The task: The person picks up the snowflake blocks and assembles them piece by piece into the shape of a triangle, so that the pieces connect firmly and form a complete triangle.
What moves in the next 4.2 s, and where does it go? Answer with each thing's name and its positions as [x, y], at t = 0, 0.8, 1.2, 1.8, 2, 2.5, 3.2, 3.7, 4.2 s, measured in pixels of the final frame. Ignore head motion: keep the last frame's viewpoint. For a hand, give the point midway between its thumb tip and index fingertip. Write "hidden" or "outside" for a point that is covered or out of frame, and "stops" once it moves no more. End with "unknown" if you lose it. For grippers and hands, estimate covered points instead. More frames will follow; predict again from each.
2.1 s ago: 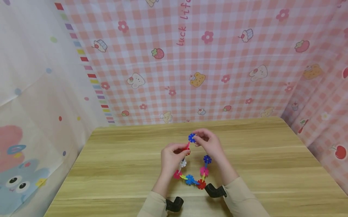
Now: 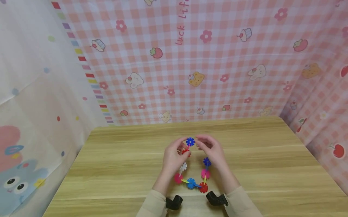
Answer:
multicolored snowflake block chain: [191, 183] [189, 183] [190, 183] [191, 182] [191, 182] [193, 182] [194, 181] [196, 180] [198, 181]
right hand: [195, 138] [204, 154] [201, 153] [195, 150] [193, 150] [192, 151] [193, 149] stops

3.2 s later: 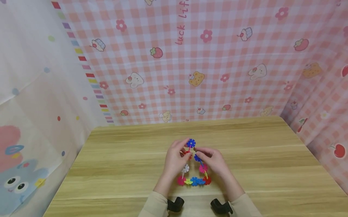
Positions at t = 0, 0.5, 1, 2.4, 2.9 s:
dark blue snowflake block: [191, 143] [194, 144] [195, 145] [185, 144] [186, 149]
left hand: [189, 143] [192, 143] [193, 144] [183, 145] [183, 149]
right hand: [194, 149] [194, 149] [195, 148] [195, 161] [195, 164]

